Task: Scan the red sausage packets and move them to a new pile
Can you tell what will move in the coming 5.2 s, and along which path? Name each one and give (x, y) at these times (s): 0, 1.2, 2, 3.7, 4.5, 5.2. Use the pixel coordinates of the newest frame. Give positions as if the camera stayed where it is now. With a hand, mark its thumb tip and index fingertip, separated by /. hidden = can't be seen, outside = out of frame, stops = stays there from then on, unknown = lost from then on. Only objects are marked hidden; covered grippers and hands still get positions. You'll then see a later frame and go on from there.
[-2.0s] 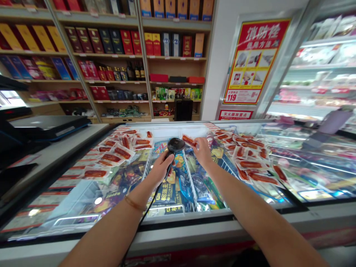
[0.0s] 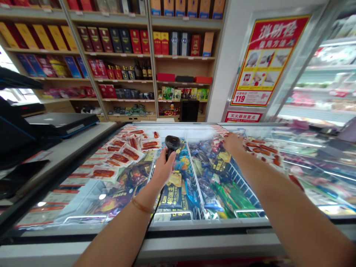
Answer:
black handheld barcode scanner: (172, 145) (186, 152) (171, 146) (170, 145) (182, 150) (187, 151)
red sausage packet: hidden (205, 143) (197, 143) (150, 140) stops
red sausage packet: hidden hidden hidden (217, 137) (198, 151) (204, 143)
left hand: (175, 153)/(174, 152) (186, 159)/(184, 161) (175, 150)/(172, 154) (175, 152)/(172, 154) (184, 157)/(181, 158) (186, 159)/(183, 163)
right hand: (220, 142)/(218, 140) (207, 146)/(205, 140) (200, 146)/(199, 140) (210, 142)/(211, 142) (200, 153)/(201, 150) (206, 146)/(204, 139)

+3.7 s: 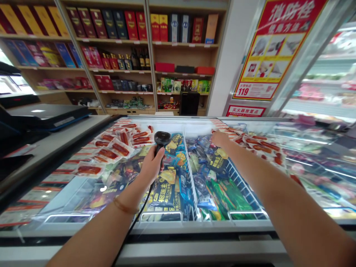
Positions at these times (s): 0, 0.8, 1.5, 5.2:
black handheld barcode scanner: (161, 141) (173, 146) (178, 149) (167, 144)
red sausage packet: (215, 132) (192, 148) (197, 139) (137, 133)
left hand: (165, 148)/(163, 151) (175, 154)/(173, 155) (176, 158)/(174, 161) (171, 154)/(169, 152)
right hand: (207, 137)/(208, 138) (196, 150)/(197, 146) (201, 142)/(200, 135) (200, 147)/(198, 144)

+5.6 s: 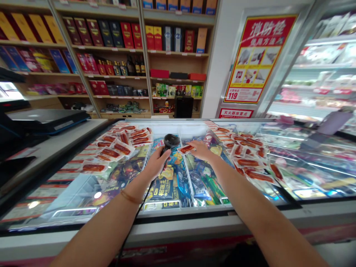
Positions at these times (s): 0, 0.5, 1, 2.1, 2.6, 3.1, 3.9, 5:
black handheld barcode scanner: (171, 143) (172, 143) (174, 144) (109, 132) (117, 133) (173, 142) (172, 143) (169, 144)
red sausage packet: (187, 149) (190, 144) (191, 137) (152, 126) (136, 131) stops
red sausage packet: hidden hidden hidden hidden hidden hidden (226, 149) (186, 138)
left hand: (172, 150)/(171, 151) (172, 150)/(170, 152) (172, 151)/(172, 153) (120, 132)/(123, 136) (122, 132)/(127, 137) (173, 148)/(172, 151) (173, 150)/(173, 150) (169, 148)/(167, 153)
right hand: (191, 150)/(187, 143) (192, 147)/(190, 142) (195, 141)/(194, 136) (157, 130)/(153, 126) (151, 134)/(148, 125) unknown

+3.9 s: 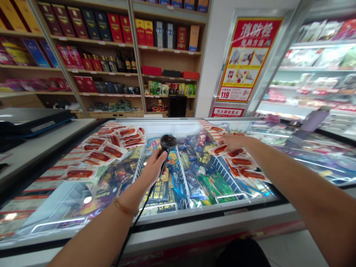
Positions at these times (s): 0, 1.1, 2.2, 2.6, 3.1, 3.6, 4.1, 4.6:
black handheld barcode scanner: (167, 145) (163, 145) (169, 146) (168, 146) (88, 128) (87, 129) (143, 136) (160, 143)
red sausage packet: (220, 149) (181, 138) (183, 136) (184, 136) (143, 131) (126, 134) stops
left hand: (168, 152)/(167, 152) (163, 150)/(161, 155) (167, 154)/(166, 157) (165, 152)/(165, 156) (95, 131)/(102, 137) (91, 133)/(101, 138) (143, 139)/(145, 145) (161, 148)/(159, 153)
right hand: (226, 150)/(220, 145) (182, 142)/(184, 135) (185, 141)/(186, 134) (185, 141)/(186, 134) (150, 137)/(148, 131) (131, 137)/(132, 128) (169, 143)/(171, 135) (222, 143)/(221, 144)

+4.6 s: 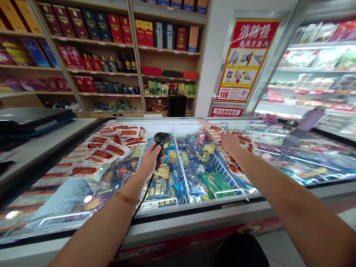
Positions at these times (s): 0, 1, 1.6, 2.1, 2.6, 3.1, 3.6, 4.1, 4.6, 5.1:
black handheld barcode scanner: (161, 141) (169, 144) (170, 144) (171, 144) (148, 137) (81, 140) (138, 134) (169, 143) (167, 143) (165, 143)
red sausage packet: hidden (185, 144) (185, 138) (185, 138) (174, 138) (127, 134) stops
red sausage packet: hidden hidden hidden hidden hidden hidden hidden hidden (222, 141) (186, 145)
left hand: (162, 145)/(161, 151) (168, 150)/(167, 153) (168, 150)/(167, 153) (168, 151)/(168, 154) (150, 137)/(150, 143) (82, 141)/(88, 148) (138, 134)/(140, 143) (171, 147)/(169, 152) (168, 147)/(167, 152) (167, 147)/(166, 151)
right hand: (221, 141)/(219, 143) (188, 145)/(189, 144) (189, 142)/(188, 136) (189, 142)/(187, 135) (177, 142)/(175, 135) (131, 144)/(126, 140) (165, 144)/(161, 137) (237, 145)/(233, 142) (225, 144)/(225, 140) (186, 147)/(188, 145)

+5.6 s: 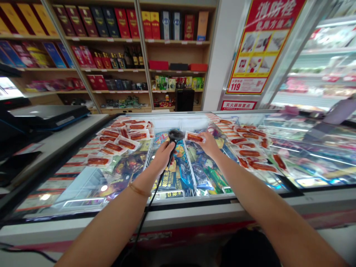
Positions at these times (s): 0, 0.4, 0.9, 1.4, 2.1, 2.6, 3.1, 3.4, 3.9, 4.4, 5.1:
black handheld barcode scanner: (175, 137) (178, 138) (179, 139) (143, 123) (105, 130) (167, 130) (170, 136) (170, 137) (174, 137) (182, 139) (174, 136)
red sausage packet: (195, 137) (196, 132) (197, 131) (173, 127) (133, 126) (138, 127) stops
red sausage packet: hidden hidden hidden hidden hidden hidden (213, 136) (189, 141) (194, 140) (197, 134) (195, 134)
left hand: (176, 141)/(175, 146) (177, 142)/(177, 146) (178, 144)/(178, 147) (143, 124)/(146, 133) (107, 131)/(112, 137) (169, 131)/(170, 137) (172, 138)/(171, 143) (172, 139)/(171, 144) (176, 140)/(173, 145) (182, 144)/(180, 149) (175, 137)/(174, 144)
right hand: (198, 141)/(197, 136) (200, 137)/(200, 131) (200, 136)/(200, 130) (179, 131)/(177, 127) (144, 132)/(144, 129) (222, 136)/(219, 134) (214, 140)/(214, 137) (188, 141)/(185, 140) (196, 143)/(194, 138) (199, 137)/(198, 132) (198, 139)/(196, 133)

